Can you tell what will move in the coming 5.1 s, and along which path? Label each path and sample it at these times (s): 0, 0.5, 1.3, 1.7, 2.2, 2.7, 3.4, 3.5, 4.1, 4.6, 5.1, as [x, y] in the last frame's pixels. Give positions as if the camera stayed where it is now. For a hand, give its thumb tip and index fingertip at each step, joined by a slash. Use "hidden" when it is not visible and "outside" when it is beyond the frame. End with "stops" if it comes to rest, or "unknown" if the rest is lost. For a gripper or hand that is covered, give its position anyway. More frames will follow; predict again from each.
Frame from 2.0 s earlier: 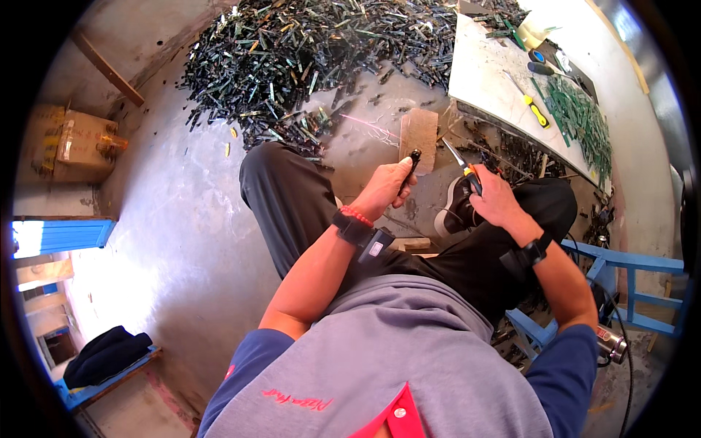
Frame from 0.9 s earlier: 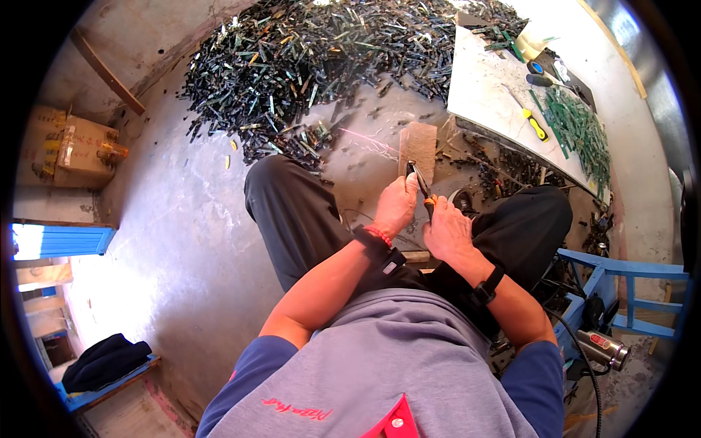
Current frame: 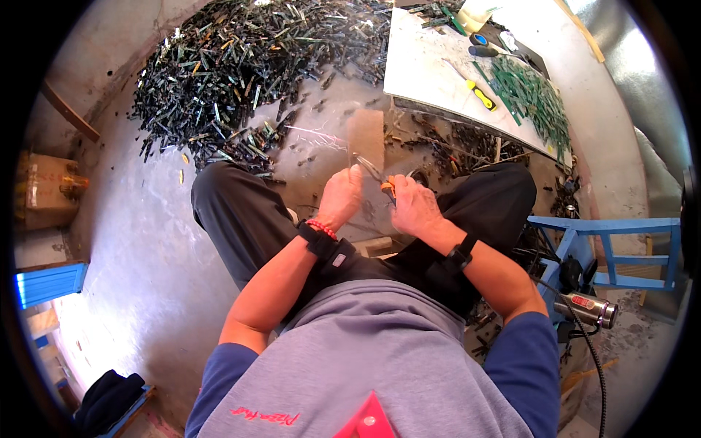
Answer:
needle-nose pliers with yellow and black handles: [384, 184] [410, 164] [386, 183] [379, 186] [378, 186] [384, 181] [387, 175] [391, 169] [384, 182] [381, 182] [378, 183]
right hand: [396, 203]/[398, 185] [415, 188]/[411, 175] [393, 210]/[398, 190] [382, 211]/[392, 193] [377, 211]/[387, 194] [390, 203]/[396, 185] [394, 195]/[389, 184] [398, 194]/[392, 187] [389, 206]/[397, 191] [384, 206]/[394, 191] [381, 206]/[392, 192]

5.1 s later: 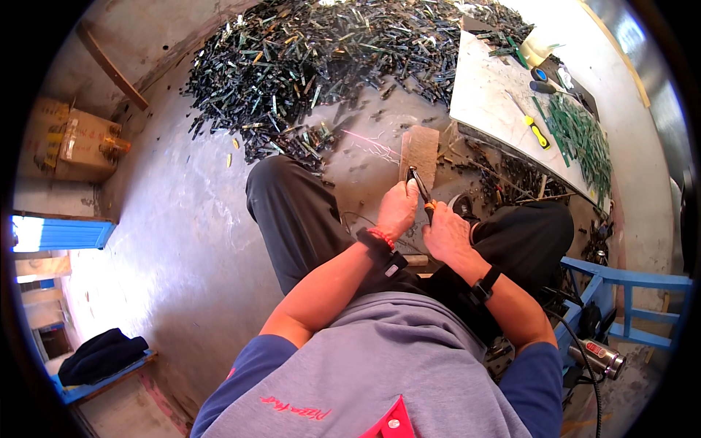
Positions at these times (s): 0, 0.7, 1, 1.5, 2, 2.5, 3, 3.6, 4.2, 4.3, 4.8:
needle-nose pliers with yellow and black handles: [428, 203] [433, 201] [446, 199] [436, 203] [437, 209] [432, 206] [432, 205] [433, 205] [430, 211] stops
left hand: [413, 179]/[408, 195] [410, 180]/[405, 197] [409, 191]/[408, 210] [405, 181]/[408, 200] [410, 175]/[415, 196] [412, 175]/[417, 196] [412, 175]/[415, 195] [412, 178]/[416, 197] [407, 186]/[406, 205] [411, 188]/[407, 208] [412, 179]/[414, 199]
right hand: [428, 225]/[441, 213] [440, 219]/[446, 202] [460, 201]/[460, 197] [443, 229]/[438, 220] [448, 229]/[421, 225] [444, 227]/[419, 224] [442, 219]/[420, 218] [444, 216]/[425, 219] [433, 230]/[427, 233] [434, 226]/[433, 226] [440, 234]/[423, 225]

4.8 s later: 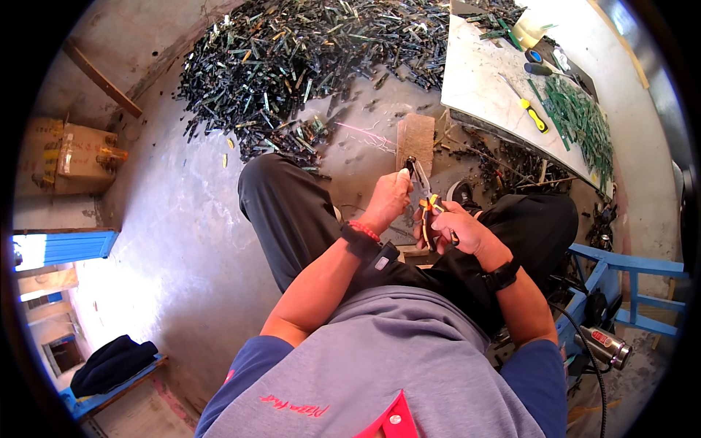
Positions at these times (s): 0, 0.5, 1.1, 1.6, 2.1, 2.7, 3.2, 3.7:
needle-nose pliers with yellow and black handles: [429, 201] [429, 200] [432, 195] [426, 193] [424, 194] [433, 192] [440, 191] [428, 194]
left hand: [406, 169]/[410, 190] [407, 168]/[409, 188] [406, 167]/[408, 189] [409, 169]/[403, 184] [411, 171]/[403, 185] [401, 173]/[395, 190] [394, 167]/[398, 185] [401, 165]/[405, 187]
right hand: [438, 225]/[419, 216] [439, 222]/[418, 217] [433, 217]/[439, 201] [430, 214]/[440, 202] [425, 217]/[436, 204] [441, 207]/[444, 189] [443, 217]/[437, 211] [430, 218]/[438, 201]

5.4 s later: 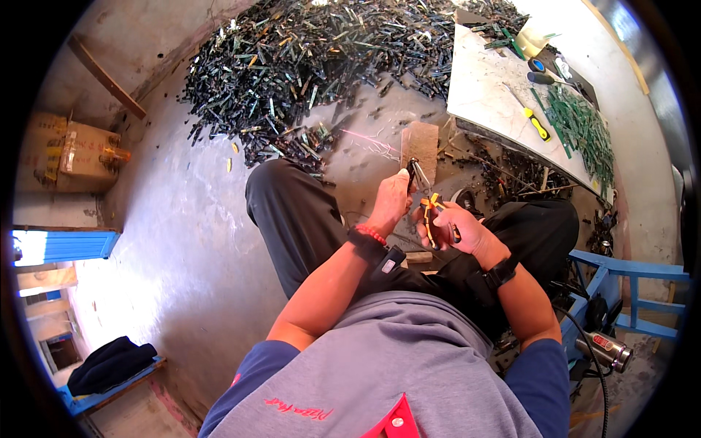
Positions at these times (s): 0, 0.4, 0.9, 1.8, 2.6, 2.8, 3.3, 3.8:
right hand: [438, 221]/[418, 217] [434, 221]/[439, 204] [432, 221]/[441, 206] [430, 223]/[438, 204] [425, 223]/[436, 213] [424, 223]/[435, 215] [421, 223]/[430, 218] [431, 220]/[437, 206]

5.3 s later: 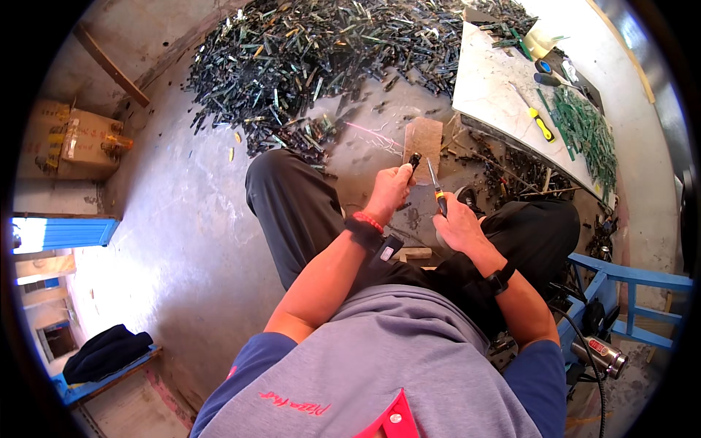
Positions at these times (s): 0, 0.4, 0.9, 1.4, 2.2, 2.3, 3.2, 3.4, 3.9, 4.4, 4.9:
needle-nose pliers with yellow and black handles: [439, 194] [432, 194] [427, 194] [427, 195] [445, 187] [457, 181] [435, 197] [435, 198] [433, 198] [432, 201] [434, 204]
right hand: [439, 215]/[444, 202] [431, 217]/[441, 205] [424, 215]/[435, 204] [426, 217]/[438, 204] [454, 200]/[454, 185] [454, 205]/[452, 194] [444, 217]/[419, 214] [443, 214]/[419, 212] [441, 205]/[420, 213] [437, 206]/[422, 214] [430, 214]/[430, 223]

